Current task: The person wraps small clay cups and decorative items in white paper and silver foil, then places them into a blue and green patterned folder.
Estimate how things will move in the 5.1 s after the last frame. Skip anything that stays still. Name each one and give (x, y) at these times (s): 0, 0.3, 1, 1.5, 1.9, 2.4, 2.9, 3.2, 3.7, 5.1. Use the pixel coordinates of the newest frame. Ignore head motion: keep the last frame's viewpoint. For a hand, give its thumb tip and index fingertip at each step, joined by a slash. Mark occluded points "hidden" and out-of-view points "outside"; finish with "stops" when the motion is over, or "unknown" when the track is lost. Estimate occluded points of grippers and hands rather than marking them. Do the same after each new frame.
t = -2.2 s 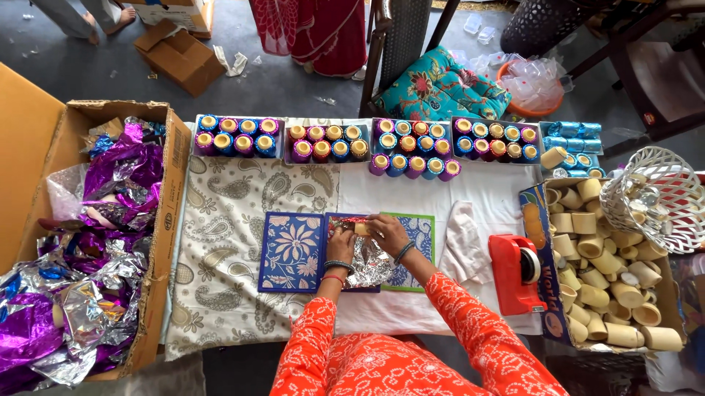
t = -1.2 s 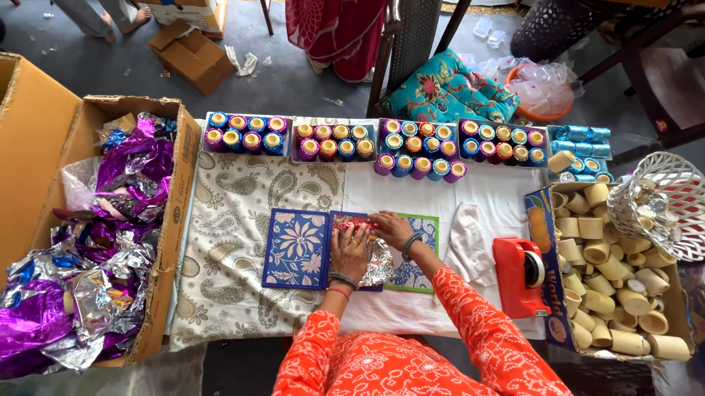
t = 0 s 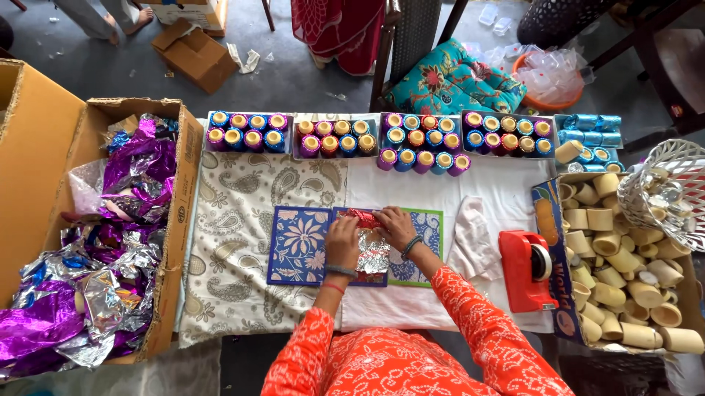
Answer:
red and silver foil sheet: (369, 240) (370, 243) (373, 242) (372, 244) (370, 240) (368, 236) (361, 240) (358, 240) stops
left hand: (356, 230)/(355, 216) (366, 231)/(370, 211) (364, 228)/(369, 215) (367, 234)/(367, 220) (365, 227)/(367, 219) (360, 236)/(348, 219) (349, 257)/(345, 258) (349, 254)/(347, 259) (348, 254)/(347, 259) (270, 325)/(270, 325)
right hand: (376, 229)/(373, 209) (376, 231)/(376, 210) (375, 232)/(373, 214) (369, 237)/(372, 218) (368, 235)/(370, 217) (371, 235)/(369, 217) (370, 242)/(369, 223) (368, 240)/(368, 224) (369, 246)/(365, 230) (367, 246)/(361, 230)

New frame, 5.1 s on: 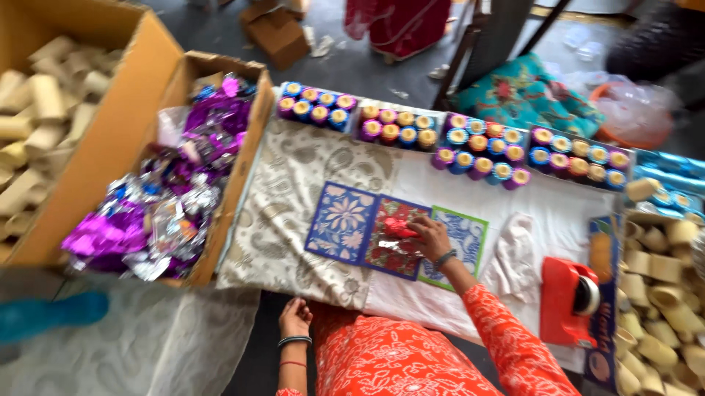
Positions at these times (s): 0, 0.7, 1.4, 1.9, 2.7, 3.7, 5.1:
red and silver foil sheet: (399, 232) (400, 231) (409, 234) (411, 239) (396, 245) (410, 241) (392, 241)
left hand: (301, 293)/(301, 293) (278, 288)/(279, 284) (404, 234)/(406, 211) (402, 237)/(407, 233) (375, 255)/(369, 247) (396, 235)/(411, 233) (403, 236)/(400, 234)
right hand: (410, 240)/(407, 223) (409, 236)/(408, 220) (408, 241)/(408, 224) (410, 244)/(411, 228) (406, 258)/(407, 239) (423, 242)/(411, 235) (412, 261)/(422, 243)

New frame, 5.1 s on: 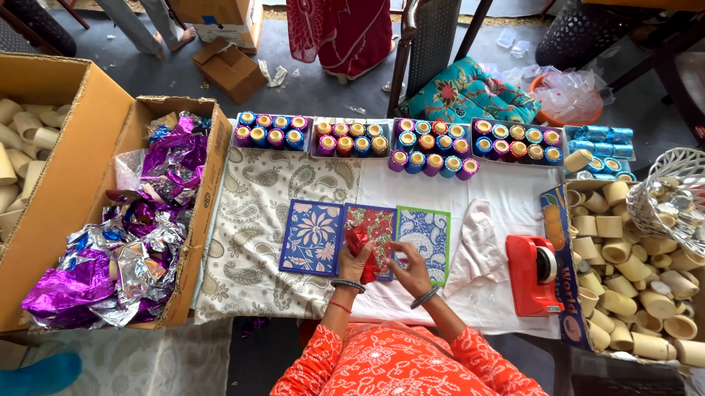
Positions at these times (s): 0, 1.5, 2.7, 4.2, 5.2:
red and silver foil sheet: (360, 247) (376, 254) (375, 244) (368, 244) (369, 252)
left hand: (370, 241)/(368, 239) (389, 258)/(375, 242) (381, 247)/(374, 232) (380, 248)/(371, 231) (364, 228)/(370, 228)
right hand: (381, 262)/(387, 244) (383, 260)/(388, 254) (373, 262)/(375, 251) (369, 258)/(373, 250) (373, 246)/(376, 219)

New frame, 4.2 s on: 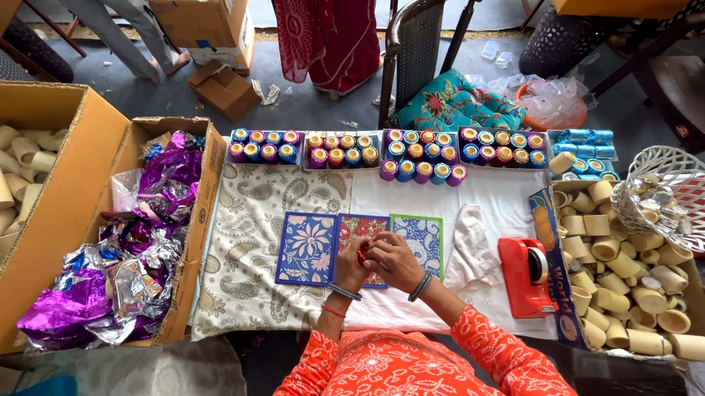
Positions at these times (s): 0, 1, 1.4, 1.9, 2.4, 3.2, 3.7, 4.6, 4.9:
red and silver foil sheet: (365, 251) (366, 258) (366, 260) (369, 256) (372, 257) (376, 260) (376, 261) (374, 261) (369, 258)
left hand: (377, 254)/(367, 238) (361, 235)/(366, 235) (361, 237)/(367, 237) (345, 234)/(371, 234) (366, 253)/(358, 233) (376, 260)/(363, 237) (374, 257)/(360, 237) (369, 258)/(368, 249) (364, 252)/(367, 251)
right hand: (365, 264)/(369, 256) (370, 252)/(371, 225) (369, 265)/(366, 239) (374, 260)/(372, 234) (378, 261)/(376, 237) (381, 263)/(378, 240) (388, 262)/(379, 245) (382, 265)/(380, 246) (376, 272)/(374, 249)

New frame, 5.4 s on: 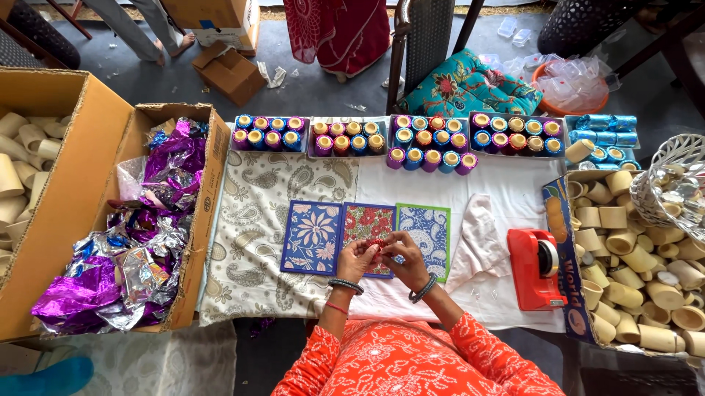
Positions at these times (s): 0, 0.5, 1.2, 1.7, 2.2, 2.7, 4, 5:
left hand: (375, 246)/(372, 243) (376, 248)/(373, 240) (378, 251)/(377, 244) (383, 256)/(379, 243) stops

